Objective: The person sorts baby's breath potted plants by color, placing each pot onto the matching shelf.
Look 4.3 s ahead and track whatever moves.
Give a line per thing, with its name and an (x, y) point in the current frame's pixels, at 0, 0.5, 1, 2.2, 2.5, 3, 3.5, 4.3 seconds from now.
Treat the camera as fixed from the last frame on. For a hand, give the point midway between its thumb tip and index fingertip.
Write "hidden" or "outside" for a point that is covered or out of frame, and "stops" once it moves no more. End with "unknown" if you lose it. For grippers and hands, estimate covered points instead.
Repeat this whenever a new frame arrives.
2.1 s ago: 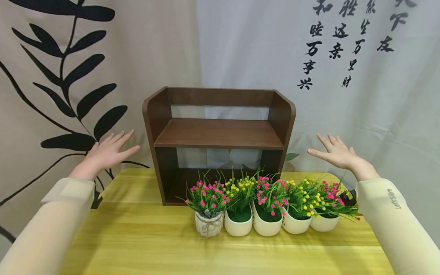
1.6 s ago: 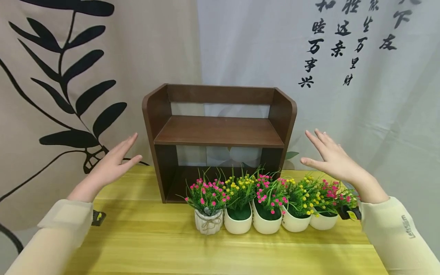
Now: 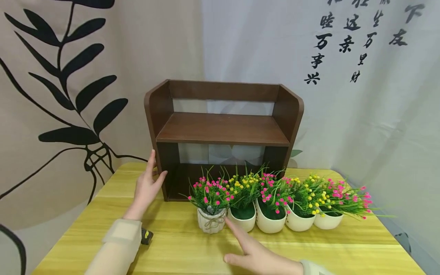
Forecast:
pink flowers in white ribbed pot with twine bow: (211, 208) (211, 208) (205, 208) (203, 209) (203, 208) (203, 208) (199, 203) (199, 182)
right hand: (221, 234) (216, 226) (210, 230) (198, 209) (196, 210) (196, 210) (193, 203) (195, 183)

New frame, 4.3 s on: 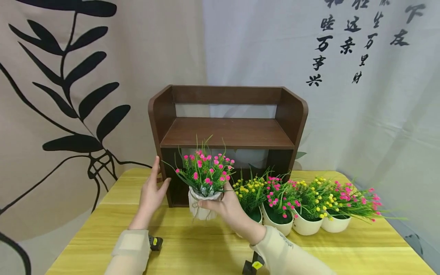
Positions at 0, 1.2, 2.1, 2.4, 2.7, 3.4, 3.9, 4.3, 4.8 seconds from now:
pink flowers in white ribbed pot with twine bow: (204, 187) (214, 139) (225, 107) (223, 99) (222, 93) (210, 81) (201, 78) (199, 84) (193, 95)
right hand: (201, 188) (208, 141) (219, 113) (217, 105) (215, 98) (203, 87) (195, 85) (193, 91) (187, 100)

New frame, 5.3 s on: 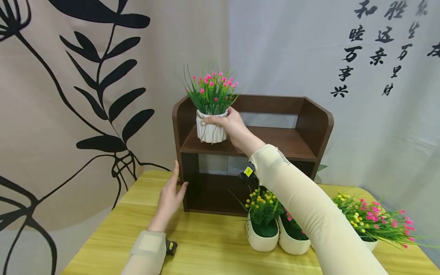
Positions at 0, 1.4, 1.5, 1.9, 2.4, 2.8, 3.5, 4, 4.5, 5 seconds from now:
pink flowers in white ribbed pot with twine bow: (212, 109) (206, 117) stops
right hand: (206, 113) (205, 119) (205, 118) (201, 118) (216, 121) (238, 139) (266, 208) (279, 240) (280, 242) (273, 244)

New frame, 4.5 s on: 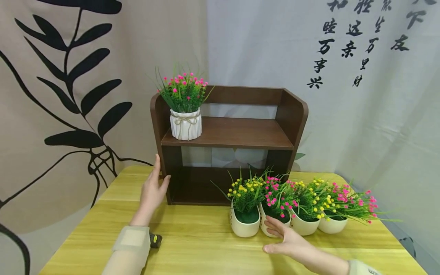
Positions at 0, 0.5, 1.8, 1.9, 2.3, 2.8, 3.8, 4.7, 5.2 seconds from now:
yellow flowers in cream Life pot: (245, 208) (245, 208) (238, 209) (238, 208) (235, 208) (230, 209) (213, 213) (207, 211) (203, 202)
right hand: (259, 228) (253, 230) (240, 217) (239, 216) (235, 214) (232, 213) (216, 218) (210, 217) (206, 206)

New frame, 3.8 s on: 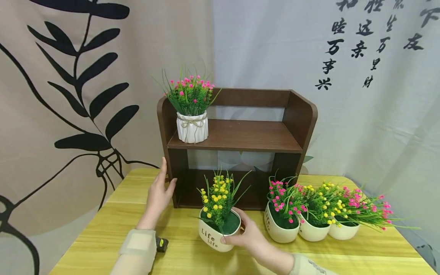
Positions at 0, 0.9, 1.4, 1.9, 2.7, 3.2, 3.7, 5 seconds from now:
yellow flowers in cream Life pot: (219, 217) (213, 215) (210, 206) (207, 198) (206, 195) (205, 189) (205, 182) (206, 180)
right hand: (223, 222) (217, 220) (213, 210) (209, 202) (210, 198) (212, 192) (214, 187) (218, 200)

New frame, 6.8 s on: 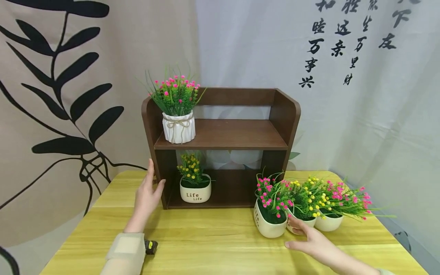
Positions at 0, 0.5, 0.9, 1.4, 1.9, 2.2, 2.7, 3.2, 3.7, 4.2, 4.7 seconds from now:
pink flowers in cream Life pot: (272, 209) (272, 209) (268, 210) (263, 209) (258, 210) (255, 205) (252, 202) (250, 195) (252, 193) (252, 185) (251, 175)
right hand: (283, 228) (279, 226) (271, 221) (263, 216) (259, 216) (256, 211) (255, 209) (251, 205) (258, 202) (254, 196) (255, 183)

